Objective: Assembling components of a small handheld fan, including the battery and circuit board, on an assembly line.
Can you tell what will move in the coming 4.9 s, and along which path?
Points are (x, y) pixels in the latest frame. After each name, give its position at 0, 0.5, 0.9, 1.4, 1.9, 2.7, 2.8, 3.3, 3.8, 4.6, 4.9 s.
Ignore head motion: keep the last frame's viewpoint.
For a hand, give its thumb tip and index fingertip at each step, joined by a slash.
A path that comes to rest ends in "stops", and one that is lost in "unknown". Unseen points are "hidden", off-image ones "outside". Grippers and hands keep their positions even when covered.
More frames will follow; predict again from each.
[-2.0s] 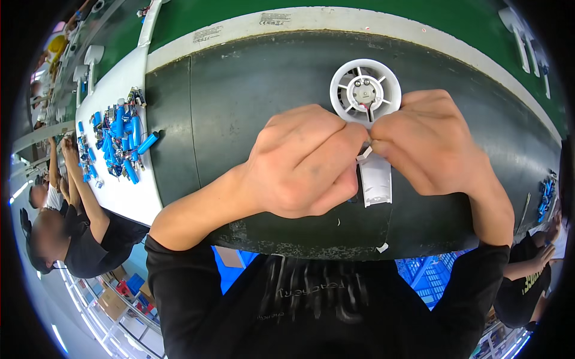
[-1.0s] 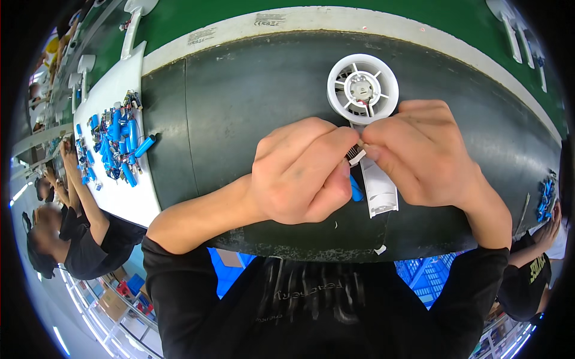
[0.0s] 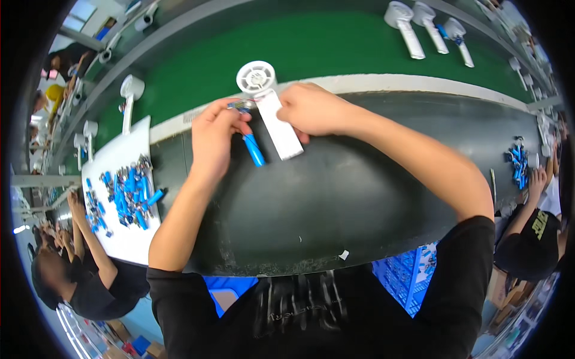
white handheld fan housing: (270, 108) (189, 85) stops
blue battery with circuit board: (249, 136) (206, 75) stops
white handheld fan housing: (429, 25) (429, 25) (416, 24) (409, 111) (357, 178) (357, 168) (356, 169) (357, 169) (358, 173) stops
blue battery with circuit board: (155, 197) (157, 195) (159, 194) (161, 192) (204, 208) (259, 211) (259, 208) (286, 184) (315, 192) (316, 196) (326, 189)
left hand: (232, 112)/(242, 103) (201, 53)/(207, 54) (161, 150)/(163, 148) (157, 192)/(153, 179) (210, 215)/(200, 208) (259, 236)/(248, 228) (259, 231)/(248, 223) (278, 199)/(282, 173) (313, 203)/(317, 185) (321, 200)/(315, 189) (329, 195)/(322, 184)
right hand: (283, 114)/(293, 123) (292, 19)/(300, 21) (408, 39)/(422, 44) (417, 140)/(419, 128) (376, 200)/(376, 174) (349, 173)/(354, 168) (349, 175)/(353, 168) (348, 179)/(353, 171) (349, 183)/(347, 172) (356, 186)/(355, 180) (358, 186)/(357, 181)

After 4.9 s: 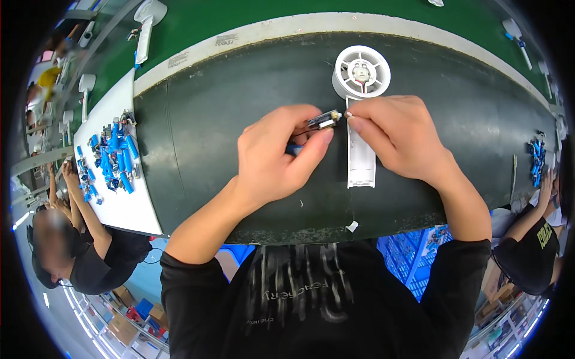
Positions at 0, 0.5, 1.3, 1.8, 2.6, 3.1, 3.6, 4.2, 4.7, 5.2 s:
white handheld fan housing: (361, 106) (377, 110) (400, 117) (416, 128) (428, 143) (425, 153) (426, 144) (410, 158) (387, 160) (379, 64)
blue battery with circuit board: (319, 124) (335, 121) (374, 134) (392, 144) (424, 165) (419, 183) (424, 180) (401, 201) (355, 185) (336, 104)
left hand: (323, 132)/(314, 117) (329, 136)/(320, 112) (348, 151)/(354, 127) (353, 157)/(362, 131) (357, 171)/(373, 150) (358, 182)/(377, 163) (359, 177)/(376, 160) (350, 178)/(366, 162) (330, 145)/(343, 132) (323, 74)/(331, 65)
right hand: (357, 123)/(356, 117) (360, 136)/(362, 129) (382, 152)/(380, 139) (388, 154)/(393, 150) (397, 173)/(403, 165) (402, 184)/(410, 178) (399, 175)/(402, 162) (385, 176)/(386, 168) (384, 149)/(398, 153) (369, 72)/(368, 83)

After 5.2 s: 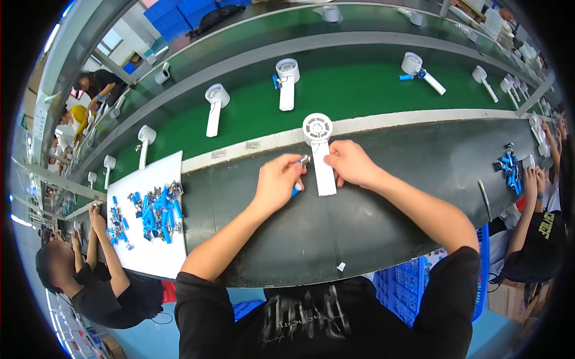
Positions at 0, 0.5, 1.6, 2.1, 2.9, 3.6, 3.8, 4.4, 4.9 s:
white handheld fan housing: (321, 151) (334, 74) (311, 78) stops
blue battery with circuit board: (300, 175) (317, 93) (294, 99) stops
white handheld fan housing: (483, 82) (483, 82) (483, 82) (483, 82) (483, 82) (483, 82) (466, 82) (416, 107) (330, 198)
left hand: (298, 164)/(303, 159) (308, 82)/(309, 83) (325, 166)/(325, 160) (325, 168)/(324, 161) (316, 162)/(317, 152) (322, 163)/(324, 150) (325, 163)/(328, 149) (330, 160)/(330, 147) (354, 157)/(356, 152)
right hand: (325, 158)/(328, 165) (337, 78)/(340, 82) (341, 142)/(342, 140) (341, 144)/(342, 141) (337, 141)/(337, 139) (450, 95)/(460, 84) (463, 97)/(480, 94) (410, 136)/(417, 119) (351, 203)/(345, 179)

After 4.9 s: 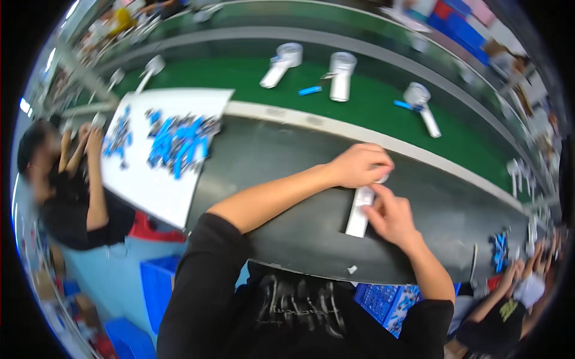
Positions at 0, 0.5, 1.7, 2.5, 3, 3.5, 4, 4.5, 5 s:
white handheld fan housing: (364, 202) (371, 191) (403, 210) (406, 203) (410, 203) (407, 202) (404, 205) stops
blue battery with circuit board: hidden hidden (375, 194) (348, 201) (356, 203) (385, 211) (380, 217) stops
left hand: (385, 172)/(388, 168) (221, 107)/(220, 102) (370, 191)/(369, 175) (321, 196)/(330, 177) (338, 213)/(340, 196) (378, 205)/(379, 207) (377, 229)/(381, 210) stops
right hand: (363, 213)/(368, 188) (374, 198)/(375, 194) (407, 202)/(406, 201) (406, 201)/(409, 200) (406, 199)/(409, 197) (393, 214)/(396, 208) (391, 219)/(394, 213) (391, 221)/(395, 214) (392, 223)/(396, 217)

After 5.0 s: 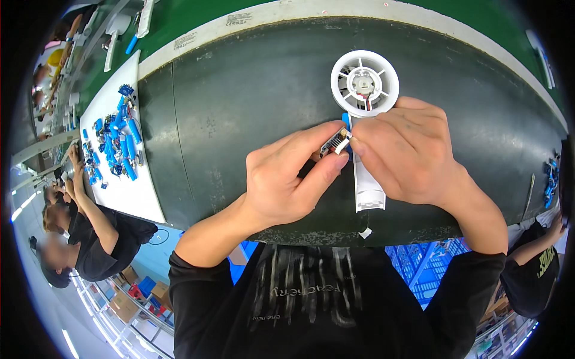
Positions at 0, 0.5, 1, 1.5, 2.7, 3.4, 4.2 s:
white handheld fan housing: (366, 123) (367, 125) (355, 139) (339, 143) (351, 141) (359, 115) outside
blue battery with circuit board: (339, 140) (342, 145) (341, 160) (330, 164) (330, 163) (324, 118) outside
left hand: (339, 157)/(336, 126) (337, 160)/(338, 128) (335, 172)/(342, 145) (327, 177)/(334, 154) (323, 169)/(333, 150) (311, 97)/(325, 87) outside
right hand: (363, 145)/(365, 135) (365, 149)/(365, 140) (369, 164)/(372, 159) (363, 169)/(365, 153) (353, 164)/(354, 151) (365, 125)/(366, 131) (490, 13)/(507, 20)

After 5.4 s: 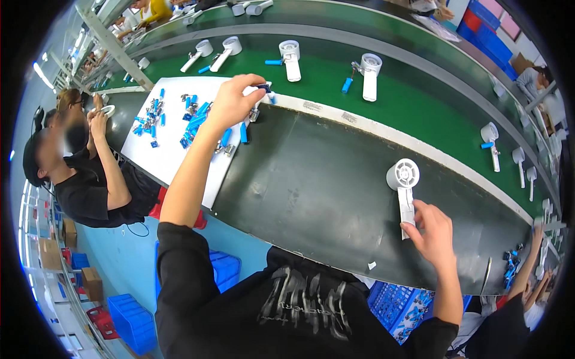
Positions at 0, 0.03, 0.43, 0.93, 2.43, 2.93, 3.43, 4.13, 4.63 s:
white handheld fan housing: (405, 193) (406, 192) (404, 196) (414, 189) (419, 187) (420, 184) stops
blue battery with circuit board: (267, 92) (273, 92) (360, 184) (367, 193) (381, 205) (383, 200) (394, 199) stops
left hand: (264, 95)/(262, 88) (265, 95)/(263, 87) (352, 181)/(354, 171) (360, 206)/(359, 199) (382, 198)/(386, 188) (384, 192)/(388, 181) (394, 195)/(399, 184) stops
right hand: (405, 224)/(416, 208) (405, 223)/(413, 207) (390, 207)/(391, 200) (395, 203)/(398, 198) (398, 195)/(401, 190) (402, 196)/(406, 192) (406, 196)/(408, 190) (408, 195)/(412, 192) (410, 195)/(413, 191)

